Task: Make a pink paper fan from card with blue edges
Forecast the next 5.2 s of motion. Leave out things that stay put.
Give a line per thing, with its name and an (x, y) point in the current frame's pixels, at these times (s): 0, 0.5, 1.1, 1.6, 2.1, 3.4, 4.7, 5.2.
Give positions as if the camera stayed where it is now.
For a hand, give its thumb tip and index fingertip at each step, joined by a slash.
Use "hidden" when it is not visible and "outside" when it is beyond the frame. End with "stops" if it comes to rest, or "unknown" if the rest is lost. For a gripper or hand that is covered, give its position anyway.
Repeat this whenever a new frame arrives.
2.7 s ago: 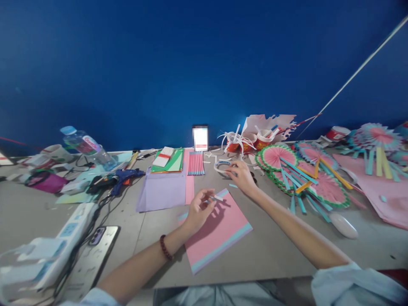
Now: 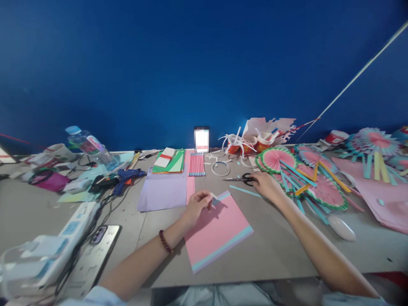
black-handled scissors: (242, 179) (243, 180) (242, 179) (219, 205) stops
small piece of white tape: (214, 196) (214, 196) (213, 196) (207, 189) stops
left hand: (213, 196)/(211, 200) (213, 197)/(212, 199) (212, 196)/(210, 199) (207, 189)/(205, 193) (207, 189)/(206, 192) (208, 191)/(207, 195) (208, 194)/(207, 196) (208, 195)/(207, 197)
right hand: (255, 181)/(247, 177) (251, 182)/(247, 179) (241, 175)/(236, 185) (219, 208)/(223, 210) (219, 209)/(223, 210) (219, 210)/(222, 211) stops

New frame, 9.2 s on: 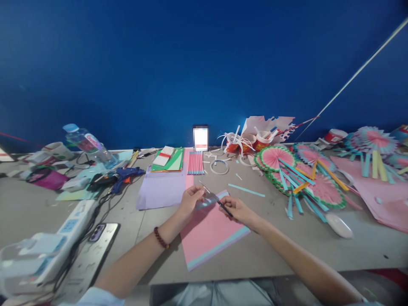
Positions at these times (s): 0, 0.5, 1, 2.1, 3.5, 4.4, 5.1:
black-handled scissors: (218, 201) (223, 196) (222, 182) (218, 180) stops
small piece of white tape: (207, 191) (208, 192) (208, 193) (213, 196) (216, 205) stops
left hand: (206, 191)/(205, 193) (207, 190)/(205, 193) (207, 191)/(205, 196) (212, 195)/(212, 195) (213, 220)/(216, 216) (213, 219)/(218, 213) (212, 220)/(218, 211)
right hand: (216, 208)/(220, 208) (221, 201)/(224, 201) (229, 185)/(226, 182) (213, 193)/(215, 195) (224, 203)/(221, 206) (222, 201)/(220, 203) (221, 201)/(220, 203)

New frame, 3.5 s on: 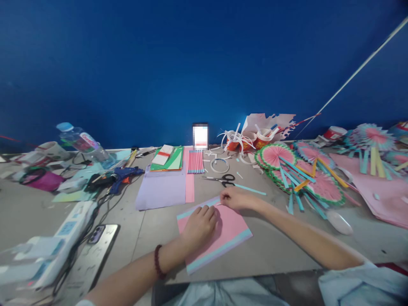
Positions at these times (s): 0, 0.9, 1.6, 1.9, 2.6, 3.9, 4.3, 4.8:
right hand: (226, 202)/(223, 205) (224, 201)/(221, 203) (223, 201)/(222, 202) (222, 202)/(222, 203) (222, 201)/(223, 202) (228, 212)/(217, 204) (232, 210)/(222, 202) (228, 209)/(220, 203)

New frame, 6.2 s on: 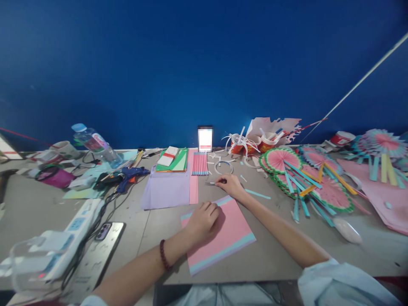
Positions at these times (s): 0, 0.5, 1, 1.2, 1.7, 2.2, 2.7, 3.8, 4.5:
left hand: (216, 218)/(220, 216) (214, 216)/(222, 204) (217, 214)/(216, 195) (217, 213)/(215, 194) (219, 222)/(225, 215) (219, 225)/(222, 222) (221, 227)/(227, 219) (222, 230)/(229, 216) (222, 229)/(229, 215)
right hand: (217, 183)/(216, 184) (217, 182)/(216, 184) (219, 181)/(218, 184) (223, 179)/(223, 182) (233, 198)/(235, 202) (230, 203)/(232, 206) (230, 203)/(232, 206) (230, 203)/(233, 207) (239, 200)/(238, 201)

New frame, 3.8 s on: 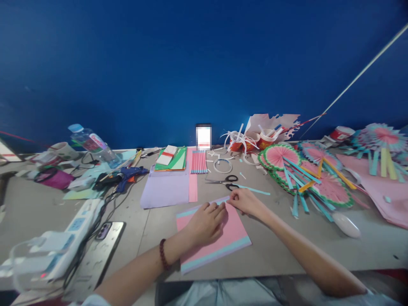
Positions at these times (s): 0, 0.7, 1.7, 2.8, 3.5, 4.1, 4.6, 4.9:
pink card with blue edges: (213, 233) (213, 233) (213, 233) (218, 238) (218, 241) (220, 244) (219, 241) (221, 239)
left hand: (221, 227)/(227, 213) (221, 226)/(227, 213) (218, 216)/(221, 203) (216, 206)/(214, 213) (220, 211)/(219, 213) (220, 211)/(222, 213) (217, 214)/(220, 210) (212, 215)/(221, 205)
right hand: (228, 201)/(231, 204) (238, 197)/(237, 198) (238, 205)/(232, 201) (225, 204)/(221, 203) (224, 207)/(220, 208) (224, 208)/(220, 212) (229, 202)/(226, 205) (244, 183)/(244, 183)

